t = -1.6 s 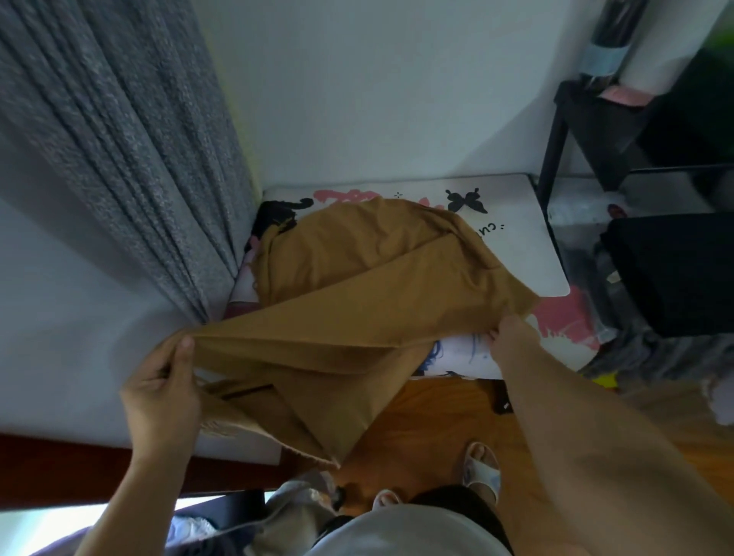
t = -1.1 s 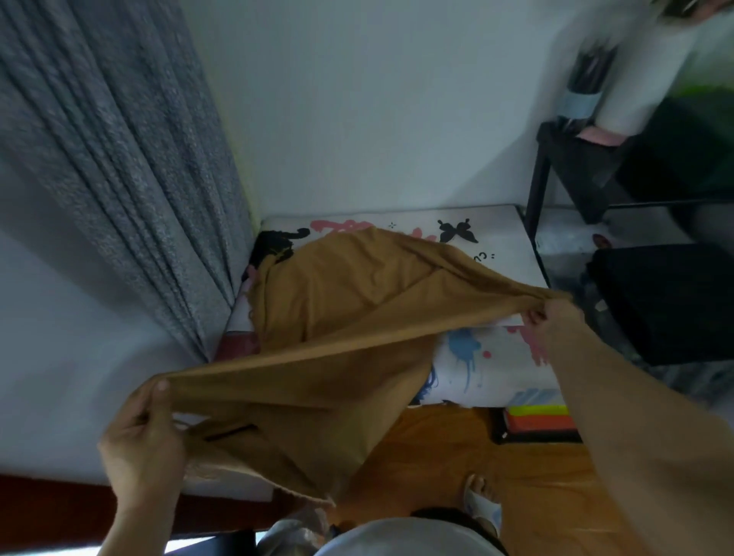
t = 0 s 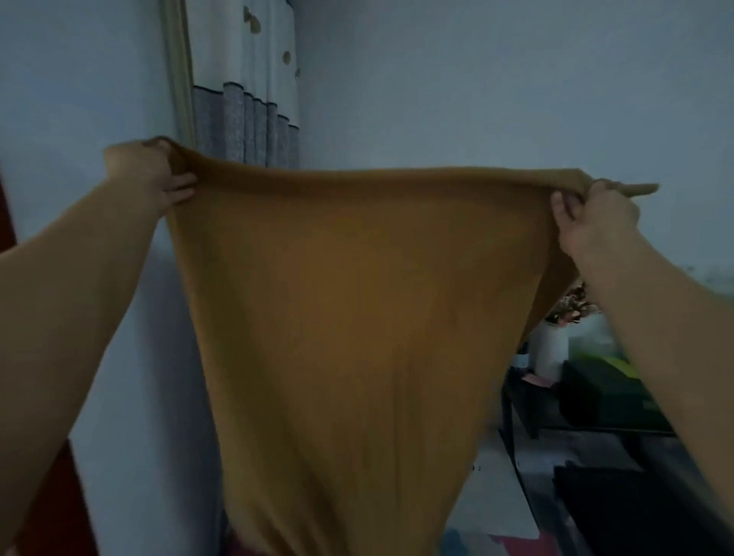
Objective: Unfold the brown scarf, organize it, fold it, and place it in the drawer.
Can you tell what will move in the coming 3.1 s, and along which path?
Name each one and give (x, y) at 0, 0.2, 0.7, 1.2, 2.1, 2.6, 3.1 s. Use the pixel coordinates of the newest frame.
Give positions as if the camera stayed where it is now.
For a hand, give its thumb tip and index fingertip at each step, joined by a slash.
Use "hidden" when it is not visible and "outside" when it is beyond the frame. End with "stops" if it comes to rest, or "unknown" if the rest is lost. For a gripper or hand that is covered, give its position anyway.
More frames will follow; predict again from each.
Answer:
brown fringed scarf: (367, 344) (401, 361) (421, 470) (425, 487) outside outside outside
left hand: (164, 148)/(162, 149) (146, 109)/(139, 104) (224, 200)/(226, 200) (208, 257)/(212, 257) (515, 410)/(517, 414) (514, 435)/(494, 442) (278, 468)/(281, 401)
right hand: (591, 186)/(599, 180) (655, 179)/(644, 171) (644, 261)/(620, 253) (664, 328)/(651, 314) (535, 404)/(564, 420) (510, 455)/(528, 466) (709, 405)/(670, 386)

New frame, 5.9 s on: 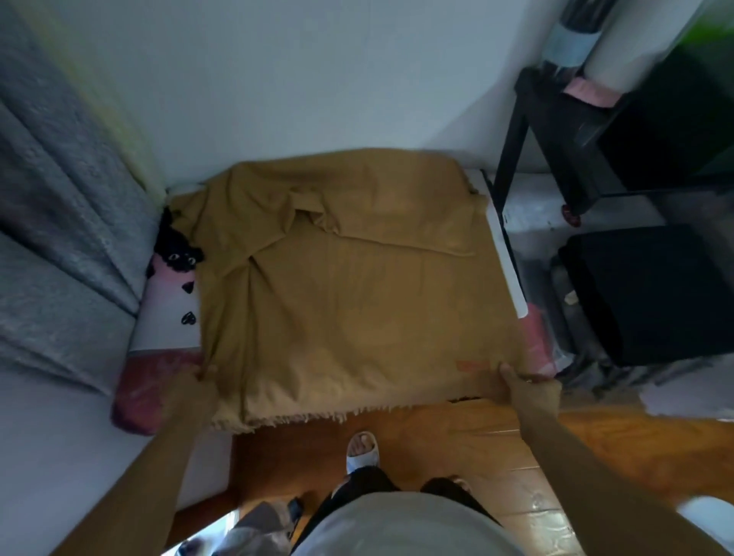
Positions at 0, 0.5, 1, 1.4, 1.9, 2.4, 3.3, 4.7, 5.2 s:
brown fringed scarf: (350, 292) (337, 303) (338, 244) (330, 244) (332, 253) (337, 290) (337, 306) hidden hidden
left hand: (199, 361)/(205, 385) (169, 416)/(173, 412) (164, 285)/(185, 285) (156, 291)/(177, 289) (145, 332)/(160, 331) (147, 412)/(142, 424) (142, 418)/(129, 430) unknown
right hand: (501, 366)/(523, 380) (536, 356)/(532, 366) (520, 277)/(512, 277) (514, 300)/(506, 295) (553, 288)/(534, 305) (530, 394)/(550, 373) (548, 391)/(553, 396) unknown

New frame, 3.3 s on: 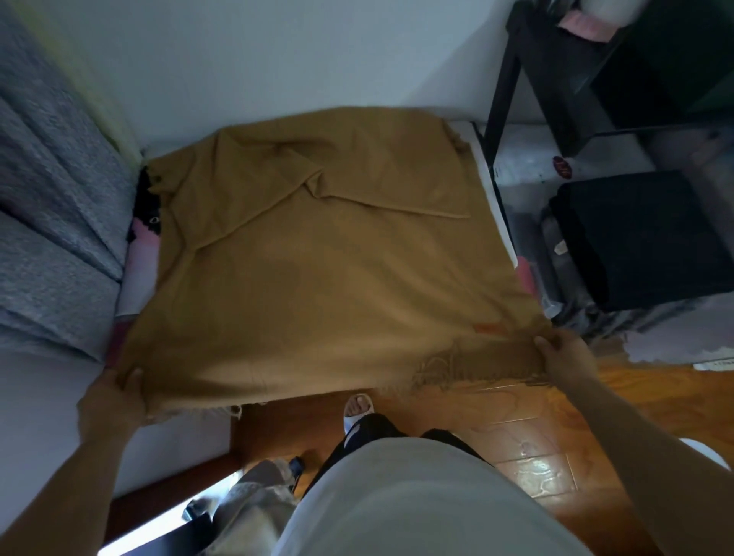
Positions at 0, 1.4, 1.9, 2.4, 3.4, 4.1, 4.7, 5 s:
brown fringed scarf: (327, 264) hidden hidden (358, 309) (305, 310) (302, 317) (294, 314) (313, 306)

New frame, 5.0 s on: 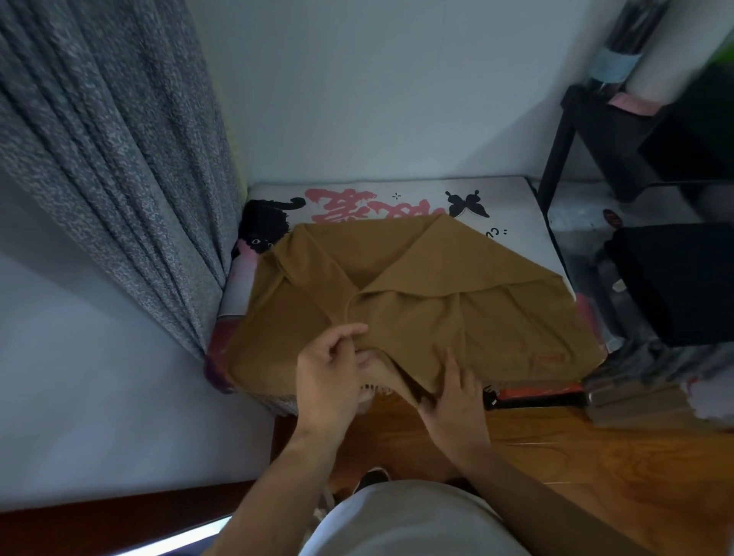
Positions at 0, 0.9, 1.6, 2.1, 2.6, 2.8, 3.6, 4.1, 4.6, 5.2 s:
brown fringed scarf: (407, 307) (424, 308) hidden hidden hidden hidden hidden hidden hidden hidden
left hand: (344, 332)/(363, 319) (318, 295)/(326, 279) unknown
right hand: (423, 402)/(449, 353) (461, 404)/(450, 397) unknown

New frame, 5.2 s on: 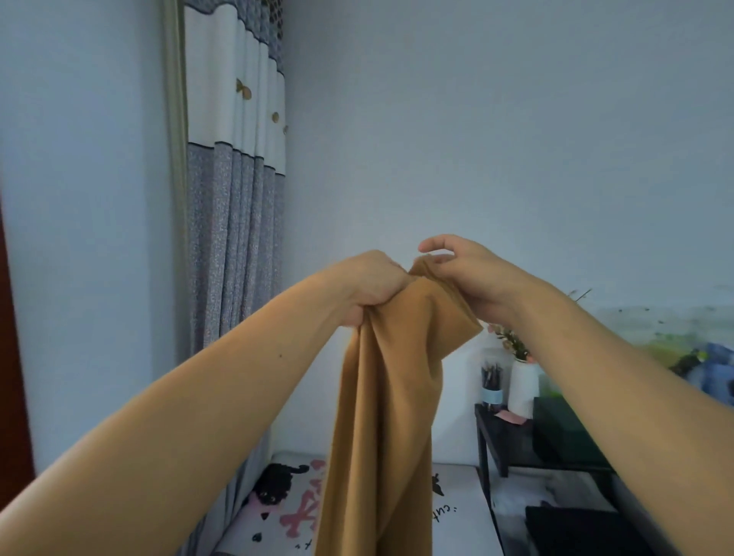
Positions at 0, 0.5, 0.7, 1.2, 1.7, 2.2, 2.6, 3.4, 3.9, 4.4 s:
brown fringed scarf: (384, 413) (406, 437) (412, 445) (450, 493) (449, 529) (427, 537) (407, 538) (436, 550) (426, 546) outside
left hand: (431, 290)/(418, 300) (401, 298)/(409, 297) (383, 288)/(406, 283) (392, 301)/(412, 311) (350, 324)/(369, 335) (342, 337)/(336, 328) (325, 336)/(318, 334) (328, 367)/(321, 374) (348, 366)/(352, 367) (421, 393)/(436, 387)
right hand: (418, 274)/(413, 252) (432, 258)/(431, 265) (426, 311)/(433, 283) (493, 342)/(468, 332) (533, 337)/(530, 331) (522, 346)/(513, 337) (505, 350)/(495, 343) (507, 347)/(515, 368) (501, 359)/(494, 385) (430, 364)/(417, 384)

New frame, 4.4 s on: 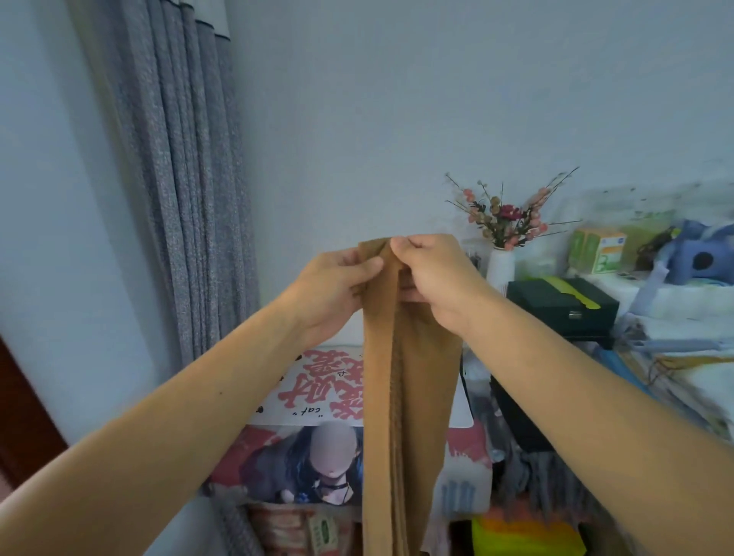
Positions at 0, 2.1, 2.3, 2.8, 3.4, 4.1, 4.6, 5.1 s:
brown fringed scarf: (404, 401) (446, 378) (450, 372) (414, 365) (405, 366) (410, 364) (400, 308) (370, 202)
left hand: (380, 264)/(397, 258) (439, 227)/(428, 221) (425, 210)/(412, 218) (407, 202)/(392, 208) (362, 210)/(346, 221) (341, 225)/(353, 210) (353, 141)/(364, 150) (329, 48)/(331, 57)
right hand: (391, 235)/(377, 257) (466, 168)/(444, 171) (492, 152)/(462, 197) (452, 281)/(446, 241) (454, 250)/(502, 244) (438, 208)/(427, 184) (431, 154)/(432, 159) (392, 66)/(394, 67)

